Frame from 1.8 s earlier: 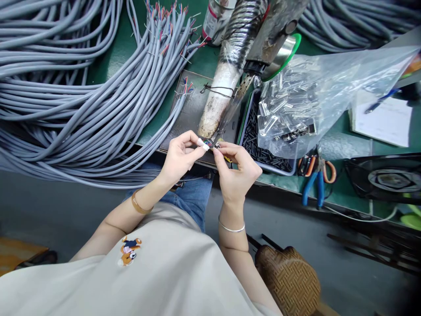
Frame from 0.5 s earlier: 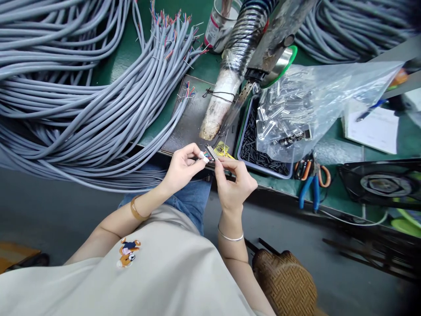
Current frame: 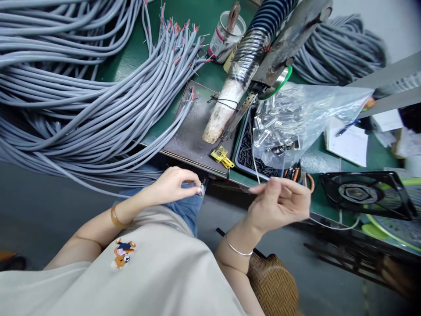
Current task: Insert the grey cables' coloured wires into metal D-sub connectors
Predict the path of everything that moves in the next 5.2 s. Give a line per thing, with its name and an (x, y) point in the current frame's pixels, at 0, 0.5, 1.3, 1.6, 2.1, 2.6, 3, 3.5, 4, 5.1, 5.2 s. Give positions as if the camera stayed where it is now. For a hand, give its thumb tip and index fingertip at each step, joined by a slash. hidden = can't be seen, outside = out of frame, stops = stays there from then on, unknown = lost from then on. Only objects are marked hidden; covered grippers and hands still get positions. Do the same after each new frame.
grey cable with coloured wires: (193, 187) (157, 185) hidden hidden hidden hidden hidden hidden hidden hidden hidden
metal D-sub connector: (203, 188) (163, 192) hidden hidden hidden hidden hidden hidden hidden hidden hidden
grey cable with coloured wires: hidden (173, 115) (208, 174) (211, 176) (211, 179) (206, 172) (208, 175) (208, 175) (211, 177) (204, 173) (204, 173)
thin solder wire: (255, 165) (283, 199) (224, 159) (226, 154) (233, 162) (227, 163) (225, 157) (226, 158) (224, 159) (229, 170) (230, 167)
left hand: (199, 189)/(198, 192) (171, 128)/(175, 117) (216, 176)/(209, 180) (219, 181)/(210, 185) (213, 181)/(212, 183) (215, 173)/(208, 181) (220, 178)/(208, 184) (218, 178)/(206, 181) (218, 184)/(211, 181) (211, 175)/(205, 179) (212, 177)/(206, 181)
right hand: (275, 177)/(272, 183) (324, 253)/(298, 222) (220, 175)/(215, 173) (216, 176)/(215, 177) (220, 180)/(216, 181) (221, 178)/(216, 177) (217, 172)/(216, 173) (226, 172)/(225, 174) (214, 176)/(217, 180) (221, 181)/(217, 182) (226, 179)/(224, 177)

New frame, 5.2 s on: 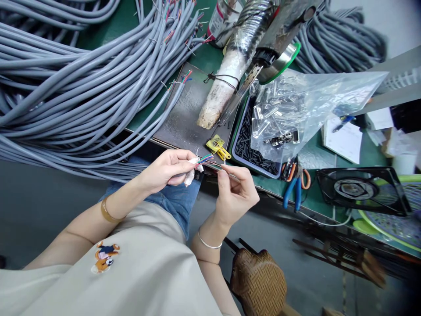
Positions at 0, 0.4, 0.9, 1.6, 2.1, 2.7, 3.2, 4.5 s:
grey cable with coloured wires: (197, 162) (202, 166) (203, 165) (206, 184) (205, 170) (205, 173) (201, 166) (200, 164)
thin solder wire: (226, 154) (229, 167) (226, 154) (220, 158) hidden hidden hidden (229, 163)
left hand: (205, 164)/(198, 170) (205, 172)/(205, 170) (203, 166)/(207, 170) (209, 191)/(208, 189) (210, 176)/(210, 175) (208, 178)/(209, 178) (204, 170)/(208, 169) (209, 169)/(199, 166)
right hand: (221, 168)/(219, 167) (250, 172)/(238, 172) (211, 169)/(210, 171) (210, 177)/(212, 181) (217, 169)/(217, 170) (214, 170)/(212, 171) (210, 167)/(208, 168) (247, 169)/(232, 175)

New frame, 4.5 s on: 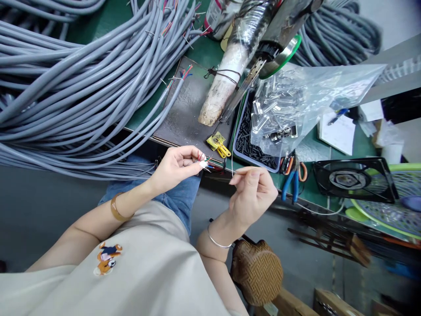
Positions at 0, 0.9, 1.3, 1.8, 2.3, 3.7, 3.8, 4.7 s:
grey cable with coloured wires: (203, 162) (203, 164) (201, 160) (204, 167) (206, 175) (204, 163) (208, 163) (204, 160)
metal D-sub connector: hidden hidden hidden hidden hidden (280, 145) (264, 161) (211, 162)
thin solder wire: (232, 160) (232, 156) (243, 161) (229, 154) (231, 154) hidden hidden hidden
left hand: (213, 167)/(202, 164) (214, 171)/(199, 164) (215, 168)/(200, 162) (216, 173)/(202, 167) (215, 177)/(204, 173) (214, 167)/(200, 165) (218, 165)/(205, 164) (210, 160)/(203, 159)
right hand: (250, 165)/(235, 172) (216, 171)/(215, 169) (252, 172)/(249, 175) (212, 170)/(208, 163) (224, 173)/(217, 176) (280, 150)/(279, 149) (264, 167)/(261, 162) (213, 165)/(212, 160)

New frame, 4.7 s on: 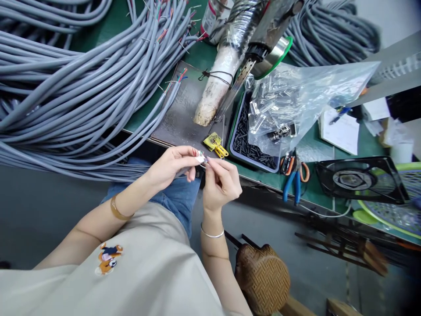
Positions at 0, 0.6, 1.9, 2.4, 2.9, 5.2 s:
grey cable with coloured wires: (199, 159) (177, 142) (194, 157) (171, 142) (162, 138) (145, 138)
left hand: (204, 159)/(199, 159) (181, 141)/(176, 139) (200, 159)/(193, 160) (176, 140)/(169, 140) (168, 130)/(161, 136) (145, 127)/(145, 136)
right hand: (209, 165)/(207, 160) (238, 177)/(234, 169) (284, 141)/(281, 144) (176, 181)/(172, 180) (169, 180)/(164, 177) unknown

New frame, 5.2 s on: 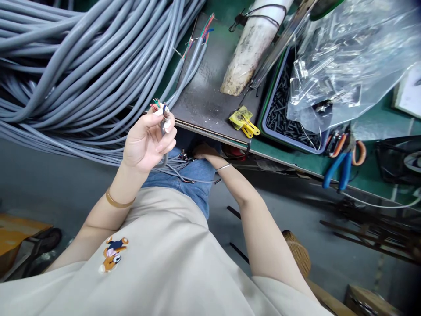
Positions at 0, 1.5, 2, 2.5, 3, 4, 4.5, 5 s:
grey cable with coloured wires: (162, 117) (154, 118) (169, 123) (205, 146) (211, 146) (199, 136) (212, 138) (214, 132)
metal D-sub connector: hidden hidden hidden hidden hidden hidden (250, 155) (240, 137)
left hand: (162, 103)/(163, 113) (155, 102)/(155, 115) (175, 112)/(171, 121) (216, 146)/(205, 146) (220, 146)/(209, 147) (205, 137)/(197, 135) (230, 149)/(227, 133) (233, 136)/(226, 131)

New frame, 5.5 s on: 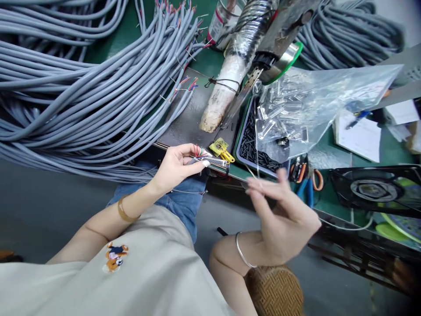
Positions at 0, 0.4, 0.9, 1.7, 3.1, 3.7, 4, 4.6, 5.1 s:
grey cable with coloured wires: (196, 158) (196, 160) (197, 164) (201, 166) (205, 163) (205, 151) (205, 145) (207, 143) (207, 142)
metal D-sub connector: (216, 162) (217, 166) (214, 169) (211, 178) (231, 161) (215, 151) (215, 148) (218, 146) (220, 145)
thin solder wire: (257, 158) (244, 147) hidden hidden hidden hidden hidden hidden hidden
left hand: (215, 167)/(206, 159) (217, 171)/(208, 162) (214, 174)/(209, 166) (216, 174)/(209, 171) (219, 168)/(204, 163) (215, 153)/(202, 153) (216, 145)/(201, 147) stops
right hand: (254, 184)/(254, 182) (239, 173)/(241, 172) (218, 172)/(223, 178) (215, 176)/(221, 181) (230, 170)/(232, 173) (219, 164)/(219, 166) (222, 160)/(220, 163) (222, 155)/(220, 157) (221, 154)/(220, 155)

